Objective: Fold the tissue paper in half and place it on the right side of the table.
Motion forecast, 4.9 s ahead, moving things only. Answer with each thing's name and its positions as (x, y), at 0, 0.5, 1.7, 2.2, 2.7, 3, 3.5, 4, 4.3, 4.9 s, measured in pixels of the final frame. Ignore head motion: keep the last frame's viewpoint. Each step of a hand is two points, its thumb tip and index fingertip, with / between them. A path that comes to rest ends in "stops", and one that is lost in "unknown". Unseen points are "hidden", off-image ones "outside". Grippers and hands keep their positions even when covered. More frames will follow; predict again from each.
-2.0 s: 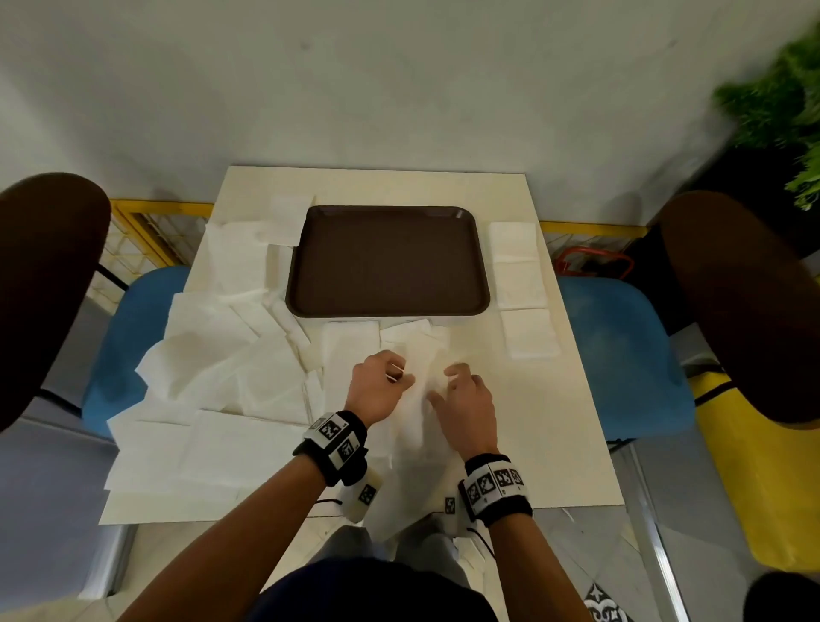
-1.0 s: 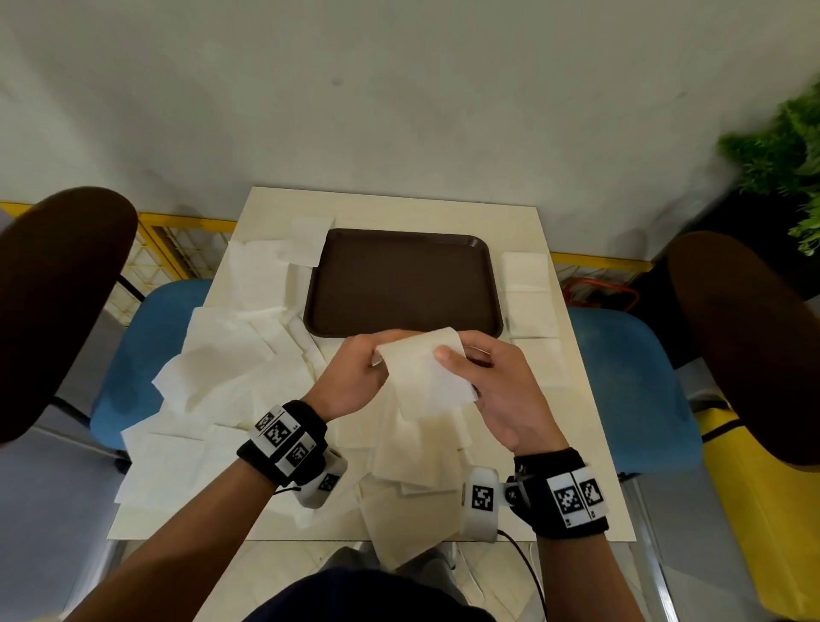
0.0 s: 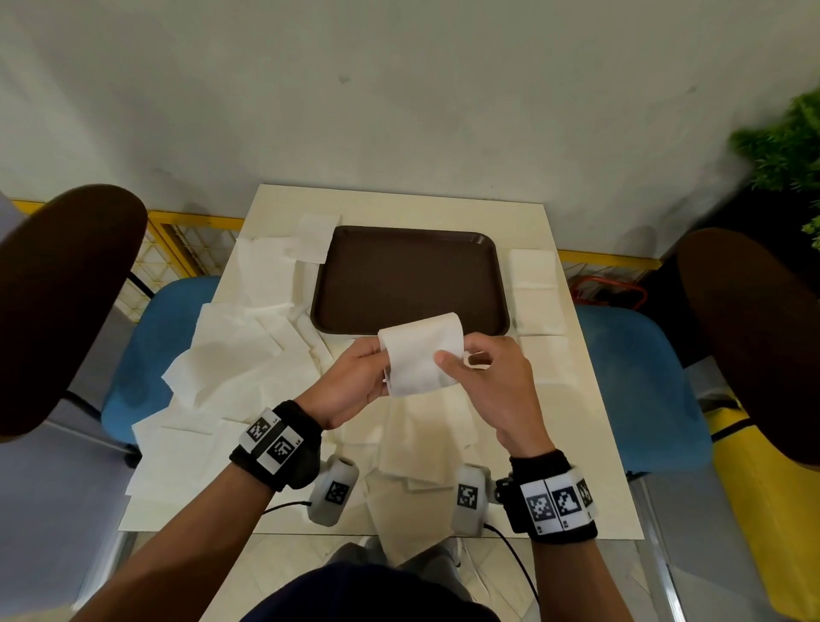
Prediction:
white tissue paper: (422, 354) (418, 352) (467, 369) (520, 375) (567, 372) (568, 360) (553, 355) stops
left hand: (403, 354)/(428, 344) (397, 339)/(423, 333) (464, 335)/(466, 333) (522, 341)/(523, 343) (556, 342)/(543, 353) (558, 329)/(535, 337) (533, 349)/(536, 344) (536, 365)/(528, 340) (534, 371)/(527, 341) (397, 394)/(392, 388)
right hand: (440, 351)/(453, 364) (434, 357)/(451, 374) (477, 347)/(491, 354) (540, 345)/(549, 355) (589, 346)/(610, 360) (586, 361)/(608, 364) (575, 358)/(576, 358) (570, 371)/(563, 350) (577, 372)/(573, 357) (473, 397)/(468, 400)

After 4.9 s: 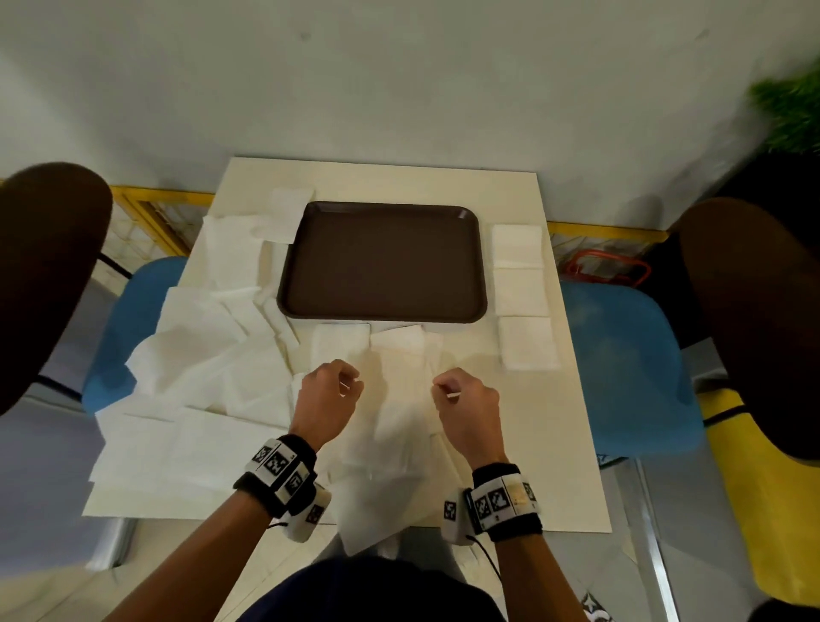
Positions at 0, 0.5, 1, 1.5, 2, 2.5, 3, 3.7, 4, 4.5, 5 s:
white tissue paper: (397, 417) (381, 413) (371, 374) (374, 372) (373, 346) (371, 339) (383, 338) (428, 403) (468, 384) (509, 365) (547, 346)
left hand: (359, 383)/(355, 377) (368, 389)/(362, 382) (357, 348)/(348, 343) (352, 364)/(369, 319) (345, 327)/(370, 324) (343, 319)/(369, 311) (359, 322)/(380, 313) (426, 353)/(422, 384) (467, 333)/(449, 354) (494, 315)/(488, 334) (522, 303)/(518, 325)
right hand: (438, 387)/(433, 389) (400, 411)/(415, 389) (394, 385)/(399, 391) (405, 341)/(397, 344) (382, 344)/(421, 315) (380, 340)/(393, 330) (389, 341)/(408, 335) (432, 350)/(437, 357) (470, 341)/(477, 352) (533, 345)/(545, 363) (548, 348)/(570, 344)

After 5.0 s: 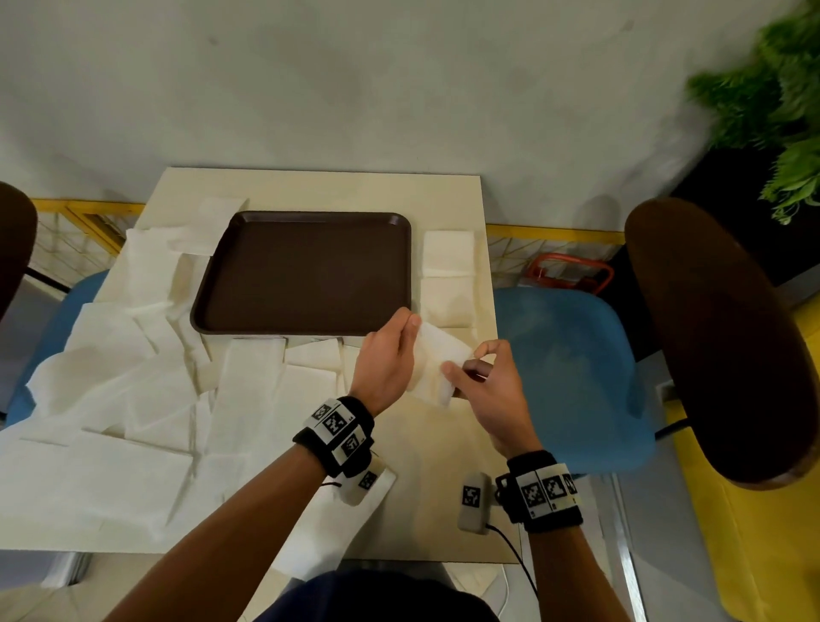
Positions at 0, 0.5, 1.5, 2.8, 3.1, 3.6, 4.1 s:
white tissue paper: (437, 363) (453, 350) (444, 348) stops
white tissue paper: (329, 523) (329, 523) (329, 523) (374, 385) (352, 364) (357, 366) (339, 374)
left hand: (414, 317)/(412, 340) (429, 340)/(423, 335) (351, 388)/(354, 388) (280, 414)/(287, 422) (239, 376)/(261, 377) (245, 390)/(240, 315) (233, 367)/(256, 347)
right hand: (448, 364)/(475, 358) (477, 344)/(483, 346) (402, 387)/(407, 382) (299, 388)/(318, 371) (301, 401)/(304, 403) (319, 374)/(303, 375) (257, 400)/(258, 396)

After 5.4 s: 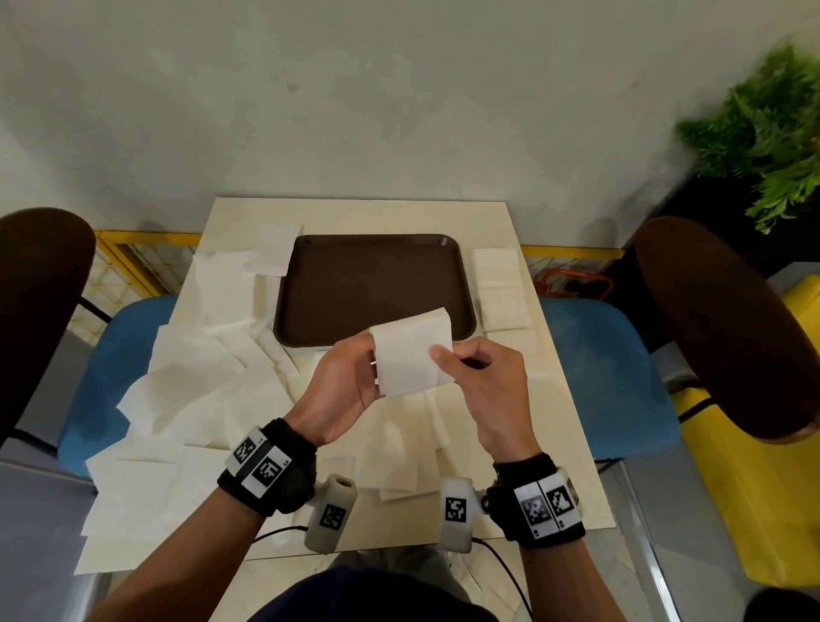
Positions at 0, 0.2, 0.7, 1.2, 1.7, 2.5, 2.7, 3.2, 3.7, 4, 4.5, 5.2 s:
white tissue paper: (413, 353) (416, 352) (432, 351) (469, 352) (510, 375) (546, 358) (539, 353) (521, 351) (517, 355) stops
white tissue paper: (386, 442) (386, 442) (386, 442) (386, 442) (386, 442) (386, 442) (386, 442) (386, 442) (386, 442) (386, 442) (386, 442) (390, 402)
left hand: (376, 335)/(405, 329) (395, 323)/(410, 329) (422, 334)/(423, 324) (457, 331)/(453, 319) (509, 348)/(507, 343) (534, 333)/(502, 339) (518, 321)/(497, 327) (503, 352)/(500, 337) (501, 362)/(491, 340) (465, 354)/(461, 345) (362, 389)/(355, 392) (371, 368)/(362, 387)
right hand: (436, 349)/(445, 359) (439, 348)/(450, 360) (452, 349)/(467, 360) (483, 346)/(502, 343) (507, 345)/(513, 346) (552, 352)/(573, 351) (554, 352)/(569, 353) (545, 342)/(539, 338) (543, 357)/(534, 344) (517, 344)/(517, 337) (425, 388)/(429, 385) (398, 386)/(408, 391)

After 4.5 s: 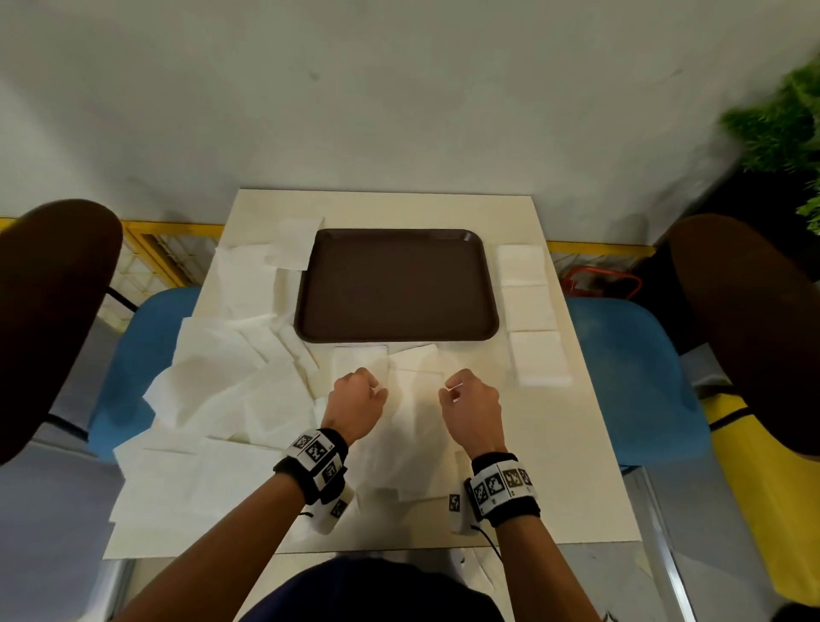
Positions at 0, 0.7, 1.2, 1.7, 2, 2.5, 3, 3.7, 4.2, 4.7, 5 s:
white tissue paper: (405, 423) (400, 405) (395, 394) (386, 375) (373, 360) (378, 350) (379, 346) (385, 371) (385, 395) (478, 374) (542, 351)
left hand: (381, 389)/(374, 391) (392, 369)/(382, 388) (372, 392)/(383, 316) (366, 360)/(385, 337) (365, 356)/(391, 346) (350, 320)/(385, 324) (372, 342)/(387, 331) (380, 338)/(377, 353) (391, 342)/(388, 357) (468, 319)/(451, 346) (515, 309)/(509, 336)
right hand: (445, 390)/(450, 386) (419, 388)/(428, 393) (415, 368)/(404, 381) (405, 364)/(407, 360) (389, 347)/(402, 365) (400, 337)/(407, 359) (404, 334)/(418, 353) (393, 345)/(425, 323) (391, 352)/(392, 358) (493, 340)/(503, 365) (554, 326)/(564, 361)

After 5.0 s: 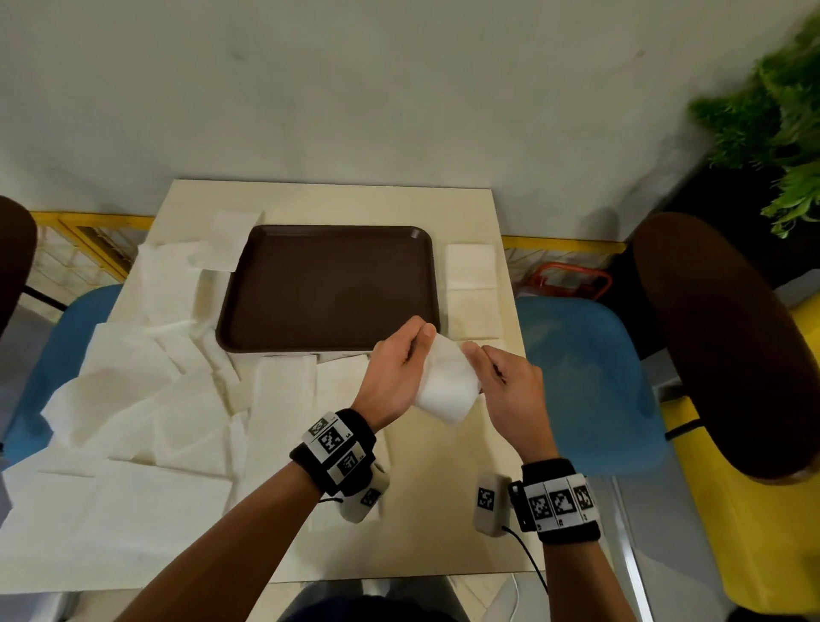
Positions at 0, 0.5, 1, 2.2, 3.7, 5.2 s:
white tissue paper: (446, 378) (490, 355) (488, 360) (445, 382) stops
white tissue paper: (340, 391) (340, 391) (340, 391) (325, 464) (218, 435) (225, 422)
left hand: (429, 325)/(422, 355) (458, 339)/(454, 341) (457, 350)/(455, 346) (334, 407)/(331, 386) (271, 390)/(288, 356) (247, 357)/(275, 344)
right hand: (472, 345)/(480, 385) (502, 351)/(513, 352) (501, 363)/(501, 354) (349, 438)/(370, 407) (281, 402)/(311, 344) (282, 393)/(298, 386)

